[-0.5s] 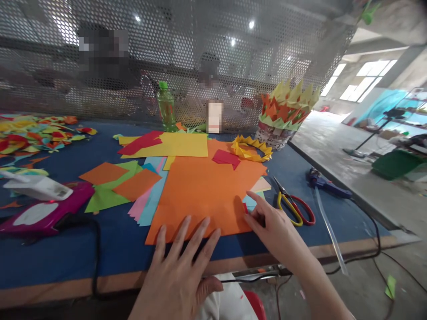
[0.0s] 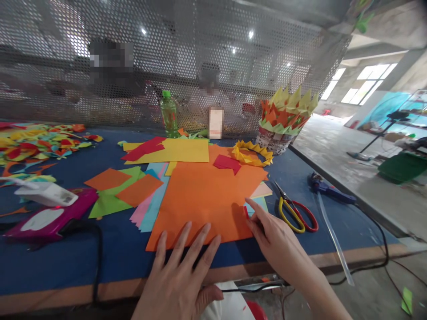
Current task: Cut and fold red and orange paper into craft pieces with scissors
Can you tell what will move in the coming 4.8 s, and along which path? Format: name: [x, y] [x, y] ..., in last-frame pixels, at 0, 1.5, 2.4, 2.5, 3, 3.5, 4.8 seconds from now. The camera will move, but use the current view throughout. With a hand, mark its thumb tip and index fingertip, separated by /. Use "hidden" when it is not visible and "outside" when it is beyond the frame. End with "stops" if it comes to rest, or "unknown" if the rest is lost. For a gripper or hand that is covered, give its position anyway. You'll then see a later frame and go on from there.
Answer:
large orange paper sheet: [202, 205] [205, 205] [203, 206] [203, 205] [205, 206] [208, 204] [199, 226]
red paper rectangle: [246, 212] [247, 220] [247, 220] [247, 220] [247, 220] hidden [244, 263]
left hand: [218, 284]/[220, 240] [197, 297]/[190, 244] [223, 278]/[216, 227] [204, 272]/[197, 226] [178, 232]/[174, 212] [185, 237]/[183, 202] [234, 309]/[241, 268]
right hand: [254, 221]/[246, 200] [232, 297]/[230, 242] [239, 291]/[237, 241] [239, 288]/[238, 239] [257, 227]/[247, 209] [245, 223]/[238, 201] [274, 277]/[253, 254]

